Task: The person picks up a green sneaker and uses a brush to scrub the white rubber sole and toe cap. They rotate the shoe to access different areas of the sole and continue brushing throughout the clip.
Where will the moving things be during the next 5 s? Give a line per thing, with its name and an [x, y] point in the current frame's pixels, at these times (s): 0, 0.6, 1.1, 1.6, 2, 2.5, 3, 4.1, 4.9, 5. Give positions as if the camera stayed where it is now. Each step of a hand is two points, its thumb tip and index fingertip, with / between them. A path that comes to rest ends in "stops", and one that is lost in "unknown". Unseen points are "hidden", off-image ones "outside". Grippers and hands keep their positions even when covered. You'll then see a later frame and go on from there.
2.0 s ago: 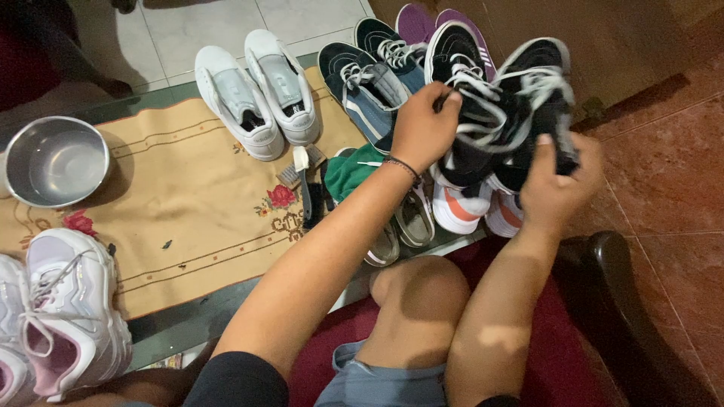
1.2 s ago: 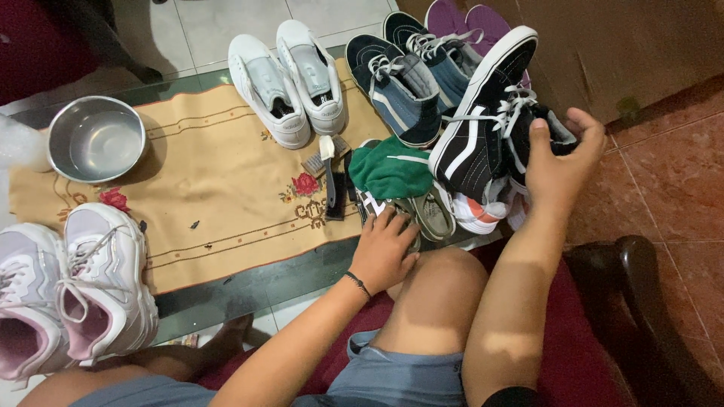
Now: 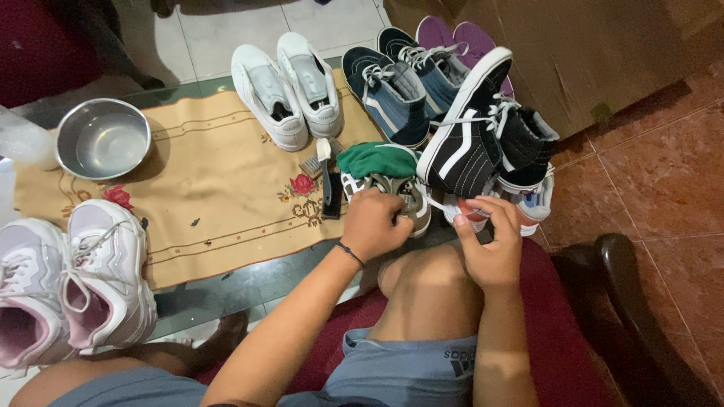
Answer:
olive green sneaker with white stripes: [414, 203] [399, 225] [381, 238] [288, 212] [232, 198] [235, 210] [227, 203] [150, 208] [123, 215] [136, 216]
olive green sneaker with white stripes: [369, 194] [369, 203] [322, 197] [143, 215] [143, 217] [146, 199] stops
dark-handled brush with white head: [326, 167] [326, 167] hidden hidden hidden hidden hidden [241, 198] [212, 205] [203, 187]
left hand: [405, 220]/[398, 219] [395, 221]/[376, 218] [348, 265]/[320, 253] [141, 239]/[141, 255] [191, 240]/[190, 253] [228, 270]/[133, 212] [211, 270]/[129, 219] [126, 268]/[55, 239] [115, 287]/[30, 261] [132, 294]/[45, 269]
right hand: [457, 217]/[470, 203] [440, 210]/[443, 190] [441, 211]/[430, 189] [335, 182]/[351, 133] [275, 159]/[282, 123] [298, 166]/[297, 159] [293, 170]/[303, 148] [296, 230]/[307, 193] [293, 219]/[312, 190] [294, 202]/[310, 168]

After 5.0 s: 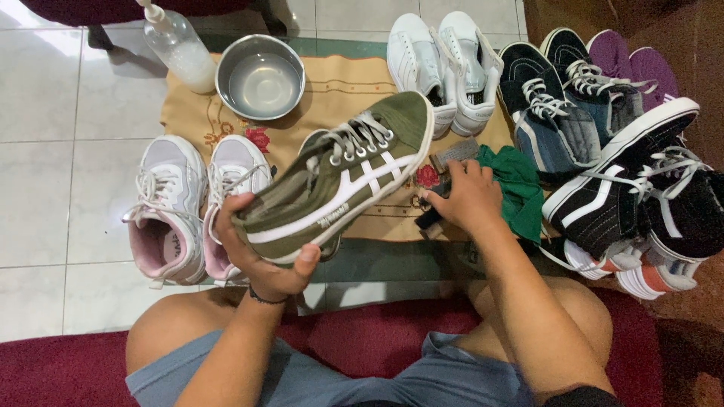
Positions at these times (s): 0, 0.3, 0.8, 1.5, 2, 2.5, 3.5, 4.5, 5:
olive green sneaker with white stripes: [334, 177] [347, 187] [360, 180] [348, 171] [348, 173] [347, 171] [370, 184] stops
wooden block scrub brush: [456, 153] [456, 153] [444, 159] [432, 172] [490, 147] [438, 174] [419, 192] [400, 201] [404, 191]
left hand: [307, 252]/[239, 204] [328, 260]/[267, 226] [364, 218]/[318, 174] [341, 178]/[293, 165] [340, 187]/[292, 171] [340, 180]/[305, 181] [344, 198]/[330, 194] [341, 193]/[334, 188] [336, 194]/[332, 188]
right hand: [426, 194]/[450, 163] [427, 181]/[455, 148] [425, 179]/[445, 149] [416, 191]/[429, 159] [478, 153]/[511, 143] [420, 186]/[436, 165] [401, 211]/[416, 169] [382, 232]/[397, 171] [387, 213]/[403, 164]

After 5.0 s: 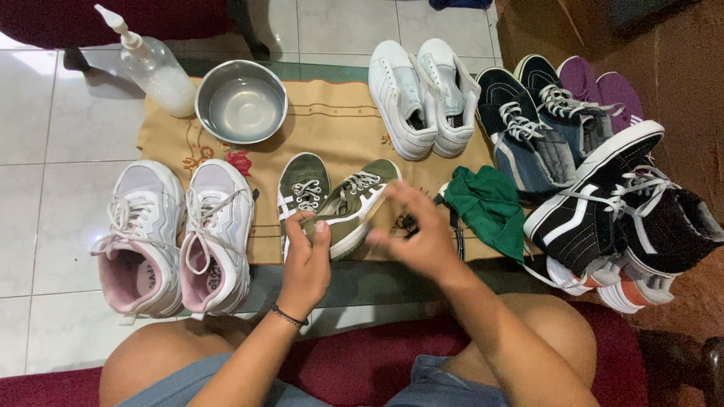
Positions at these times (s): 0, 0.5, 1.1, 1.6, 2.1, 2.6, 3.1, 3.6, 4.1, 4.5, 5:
olive green sneaker with white stripes: [354, 206] [346, 200] [349, 199] [350, 201] [349, 201] [352, 197] [347, 200] [351, 192] [352, 191] [353, 194] [350, 199]
wooden block scrub brush: [386, 215] [388, 197] [361, 226] [390, 196] [357, 224] [355, 228] [385, 199] [357, 220] [350, 229] [354, 229] [374, 212]
left hand: [316, 221]/[312, 214] [342, 216]/[307, 213] [312, 213]/[308, 216] [319, 211]/[313, 214] [314, 210]/[310, 212] [316, 211]/[312, 213] [315, 208]/[313, 212] [324, 212]/[314, 211] [317, 211]/[313, 214] [315, 210]/[312, 214] [323, 205]/[313, 212]
right hand: [368, 238]/[383, 188] [368, 216]/[395, 172] [346, 259]/[362, 213] [371, 215]/[393, 172] [342, 251]/[357, 206] [339, 263]/[347, 216] [369, 213]/[387, 176] [339, 255]/[356, 205] [335, 264]/[347, 219] [339, 265]/[349, 217] [357, 232]/[372, 189]

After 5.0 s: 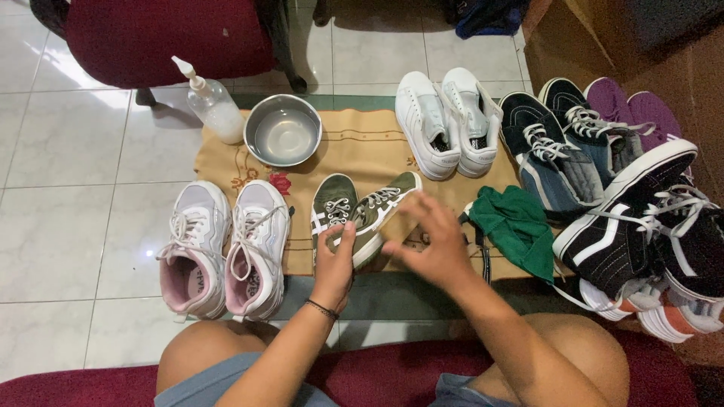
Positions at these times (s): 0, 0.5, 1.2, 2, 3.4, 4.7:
wooden block scrub brush: [400, 226] [406, 218] [413, 212] [410, 210] [400, 223] [384, 240]
right hand: [384, 244]/[399, 205] [391, 236]/[410, 198] [397, 229]/[419, 189] [396, 227]/[415, 186] [383, 239]/[395, 195] [368, 270]/[375, 219]

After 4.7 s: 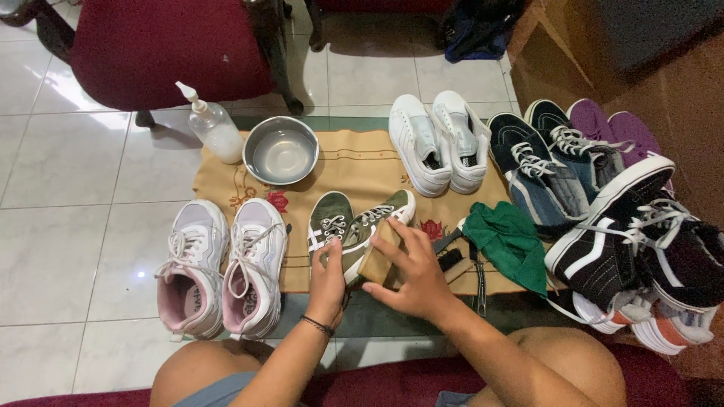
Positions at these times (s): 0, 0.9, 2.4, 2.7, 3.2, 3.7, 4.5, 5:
olive green sneaker with white stripes: [373, 232] [374, 232] [359, 202] [346, 197] [351, 196] [370, 204] [372, 226] [388, 265]
wooden block scrub brush: [379, 256] [407, 229] [471, 193] [468, 194] [459, 200] [444, 211] [437, 212] [425, 221]
left hand: [335, 236]/[335, 247] [337, 234]/[342, 247] [343, 243]/[311, 214] [327, 251]/[287, 221] [341, 246]/[313, 226] [358, 254]/[350, 240] [363, 265]/[372, 263] [384, 309]/[390, 277]
right hand: [364, 285]/[370, 235] [391, 253]/[402, 211] [450, 207]/[481, 174] [453, 208]/[482, 175] [441, 217]/[469, 180] [425, 234]/[455, 196] [418, 230]/[446, 196] [406, 241]/[429, 203]

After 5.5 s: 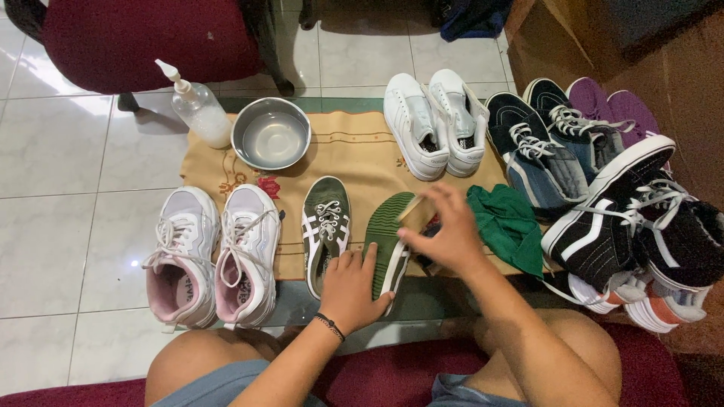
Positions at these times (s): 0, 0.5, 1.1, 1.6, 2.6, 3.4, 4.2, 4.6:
olive green sneaker with white stripes: [385, 246] [386, 244] [387, 244] [387, 241] [368, 259] [375, 279] [340, 255] [320, 255]
wooden block scrub brush: [417, 215] [411, 220] [417, 219] [424, 212] [417, 249] [426, 264] [397, 260] [375, 252]
dark-handled brush with white head: [441, 227] [441, 227] [441, 227] [441, 227] [441, 227] [441, 227] [441, 227] [428, 243]
left hand: [392, 294]/[373, 244] [394, 290]/[370, 247] [396, 286]/[372, 247] [394, 280]/[371, 245] [340, 242]/[368, 221] [369, 240]/[393, 242] [316, 223]/[356, 215] [287, 214]/[338, 201]
right hand: [402, 234]/[418, 193] [395, 244]/[406, 204] [406, 244]/[413, 204] [412, 230]/[425, 196] [412, 287]/[403, 209] [416, 305]/[399, 226] [389, 286]/[389, 241] [410, 255]/[426, 236]

